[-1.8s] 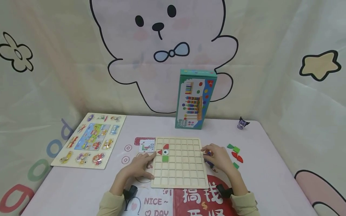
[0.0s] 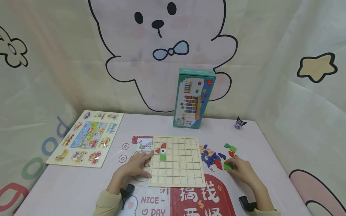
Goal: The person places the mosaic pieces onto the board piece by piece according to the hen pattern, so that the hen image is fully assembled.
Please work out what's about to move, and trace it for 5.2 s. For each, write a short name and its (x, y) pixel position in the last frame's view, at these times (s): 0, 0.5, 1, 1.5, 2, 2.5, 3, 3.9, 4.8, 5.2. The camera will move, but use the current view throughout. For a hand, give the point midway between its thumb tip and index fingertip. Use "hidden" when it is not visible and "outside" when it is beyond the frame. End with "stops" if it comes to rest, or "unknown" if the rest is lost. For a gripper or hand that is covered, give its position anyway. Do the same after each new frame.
light green square tile: (227, 166) (226, 166) (218, 163) (203, 160) (186, 160) (175, 162) (167, 163) (163, 163) stops
right hand: (228, 168) (228, 167) (219, 164) (205, 162) (187, 162) (175, 163) (167, 164) (163, 164) (172, 163) (184, 159)

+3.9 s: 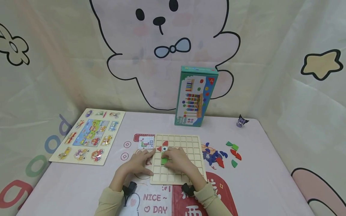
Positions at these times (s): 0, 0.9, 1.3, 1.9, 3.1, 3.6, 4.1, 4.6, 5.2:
dark green quarter-circle tile: (229, 144) (229, 144) (229, 144) (229, 144) (229, 144) (229, 144) (228, 144) (227, 144) (220, 143)
right hand: (165, 162) (174, 161) (186, 158) (204, 152) (230, 145) (231, 146) (230, 146) (229, 146) (222, 145)

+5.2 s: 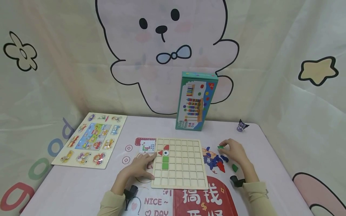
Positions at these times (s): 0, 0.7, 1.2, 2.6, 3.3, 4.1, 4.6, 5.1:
dark green quarter-circle tile: (221, 147) (205, 150) (194, 157) (170, 171) (168, 174) stops
right hand: (223, 148) (206, 152) (195, 158) (170, 173) (171, 175) (170, 174) (176, 172) (193, 166)

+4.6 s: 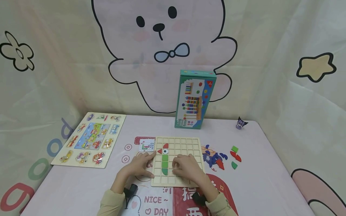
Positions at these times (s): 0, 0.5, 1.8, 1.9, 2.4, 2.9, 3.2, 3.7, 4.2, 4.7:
light green square tile: (235, 149) (235, 149) (235, 149) (235, 149) (235, 149) (235, 149) (235, 148) (237, 148) (231, 146) (216, 150)
right hand: (175, 170) (193, 164) (234, 149) (235, 150) (238, 152) (240, 151) (239, 150) (240, 150) (234, 148) (220, 151)

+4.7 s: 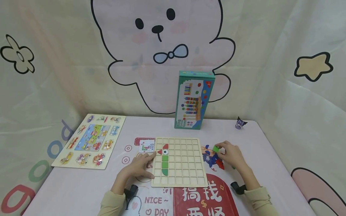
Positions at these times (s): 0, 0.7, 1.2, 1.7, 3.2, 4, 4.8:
light green square tile: (216, 149) (200, 155) (189, 161) (179, 169) (172, 173) stops
right hand: (220, 151) (202, 157) (192, 163) (182, 170) (177, 173) (197, 165) (227, 164)

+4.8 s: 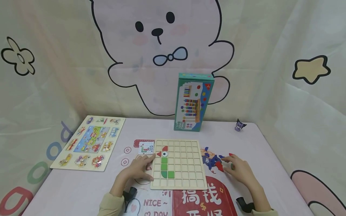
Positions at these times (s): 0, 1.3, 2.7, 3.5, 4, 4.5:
dark green quarter-circle tile: (233, 167) (234, 166) (217, 161) (195, 165) (186, 171) (182, 175)
right hand: (226, 166) (237, 169) (219, 163) (198, 167) (189, 173) (184, 176)

